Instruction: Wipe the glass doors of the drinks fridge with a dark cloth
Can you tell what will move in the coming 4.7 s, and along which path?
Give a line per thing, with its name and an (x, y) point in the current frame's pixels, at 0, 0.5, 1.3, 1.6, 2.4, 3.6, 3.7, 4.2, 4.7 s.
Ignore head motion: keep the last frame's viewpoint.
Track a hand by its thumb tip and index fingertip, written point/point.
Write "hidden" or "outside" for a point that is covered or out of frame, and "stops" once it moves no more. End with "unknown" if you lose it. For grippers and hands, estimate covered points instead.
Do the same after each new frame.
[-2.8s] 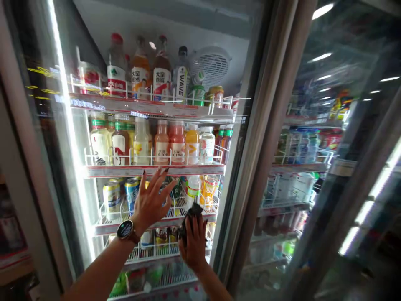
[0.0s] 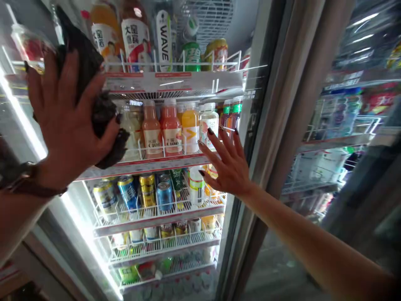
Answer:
dark cloth: (89, 92) (162, 238) (180, 249) (151, 169) (113, 189) (81, 199) (101, 233) (67, 155) (147, 262)
left hand: (124, 132)/(114, 88) (158, 246)/(176, 246) (174, 252)/(192, 250) (154, 196)/(170, 178) (119, 211)/(133, 194) (104, 213)/(78, 195) (115, 242)/(101, 228) (98, 180)/(69, 151) (143, 264)/(159, 253)
right hand: (199, 172)/(201, 145) (208, 173)/(215, 149) (222, 195)/(225, 179) (222, 196)/(224, 181) stops

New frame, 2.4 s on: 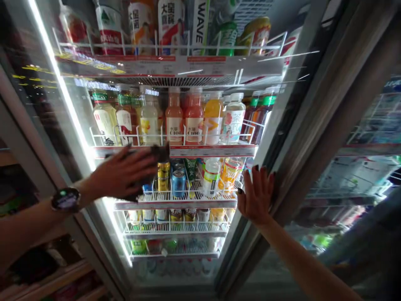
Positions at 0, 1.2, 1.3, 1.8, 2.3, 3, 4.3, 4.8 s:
dark cloth: (138, 167) (111, 172) (124, 204) (104, 131) (159, 236) (208, 179) (178, 183) (169, 180)
left hand: (142, 187)/(155, 173) (128, 187)/(110, 167) (133, 214)/(125, 199) (127, 157)/(107, 126) (155, 237)/(170, 230) (204, 194)/(224, 178) (169, 197)/(191, 193) (169, 197)/(180, 178)
right hand: (237, 190)/(244, 173) (238, 191)/(245, 174) (238, 191)/(245, 174) (238, 190)/(245, 174) (238, 191)/(245, 174) (238, 188)/(244, 172) (231, 182)/(243, 164) (201, 160)/(212, 134)

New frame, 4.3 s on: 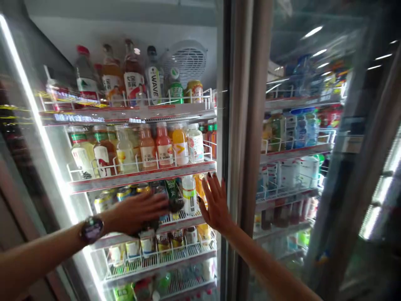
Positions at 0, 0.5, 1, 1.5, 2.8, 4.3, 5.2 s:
dark cloth: (155, 205) (147, 204) (101, 181) (127, 252) (148, 176) (187, 194) (184, 152)
left hand: (148, 221)/(167, 212) (149, 221)/(155, 200) (106, 196)/(116, 177) (127, 262)/(133, 242) (150, 191)/(154, 169) (111, 212)/(100, 197) (127, 220)/(124, 205)
right hand: (199, 195)/(200, 179) (171, 181)/(172, 159) (170, 183)/(172, 161) unknown

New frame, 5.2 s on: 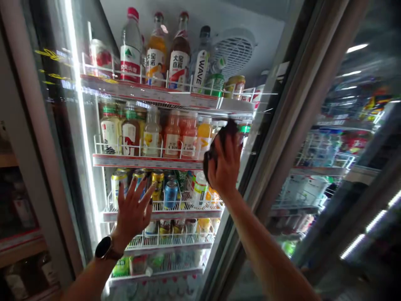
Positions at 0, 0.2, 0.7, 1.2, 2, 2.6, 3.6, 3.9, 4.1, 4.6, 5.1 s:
dark cloth: (221, 146) (236, 135) (231, 191) (217, 216) (150, 224) (115, 172) (167, 232) (249, 134) (218, 180) (243, 151) (200, 194)
left hand: (150, 200)/(154, 186) (164, 206)/(171, 192) (165, 208)/(173, 195) (165, 207)/(173, 194) (126, 205)/(130, 188) (110, 215)/(108, 199) (146, 204)/(151, 188) (151, 200)/(157, 186) stops
right hand: (209, 163)/(212, 143) (225, 146)/(235, 125) (223, 195)/(234, 180) (205, 223)/(218, 208) (150, 235)/(139, 226) (113, 196)/(103, 178) (177, 235)/(165, 232) (234, 149)/(241, 128) (211, 191)/(216, 176) (232, 157)/(248, 138) (193, 205)/(193, 188)

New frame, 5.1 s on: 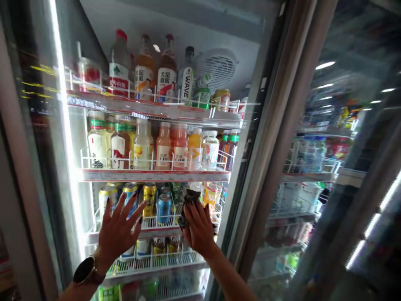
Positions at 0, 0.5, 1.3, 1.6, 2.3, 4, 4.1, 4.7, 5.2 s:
dark cloth: (192, 207) (121, 132) (96, 139) (218, 157) (237, 255) hidden hidden outside hidden
left hand: (141, 218)/(146, 202) (141, 219)/(145, 203) (138, 220)/(144, 205) (141, 218)/(147, 204) (268, 215)/(258, 201) unknown
right hand: (186, 220)/(184, 202) (112, 152)/(106, 121) (85, 165)/(73, 139) (201, 175)/(208, 154) (210, 255)/(206, 234) outside unknown

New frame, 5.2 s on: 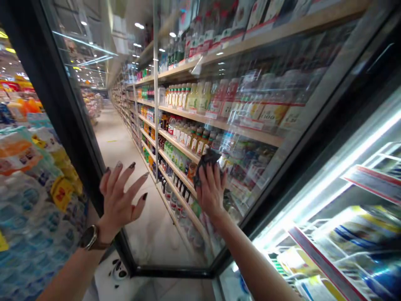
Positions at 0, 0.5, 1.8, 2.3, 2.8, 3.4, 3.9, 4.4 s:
dark cloth: (208, 167) (206, 156) (147, 118) (192, 102) (187, 31) (187, 63) (179, 53) (147, 71)
glass fridge door: (175, 138) (202, 125) stops
left hand: (142, 192)/(143, 176) (161, 179)/(168, 159) (184, 166)/(199, 140) (200, 127)/(194, 111) (201, 103)/(233, 59) (190, 98)/(204, 71) (189, 89)/(195, 38) (166, 102)/(159, 68)
right hand: (201, 185)/(199, 167) (198, 177)/(196, 157) (159, 146)/(143, 124) (251, 119)/(263, 73) (243, 130)/(256, 81) (236, 124)/(242, 86) (236, 123)/(241, 89) (236, 126)/(241, 94)

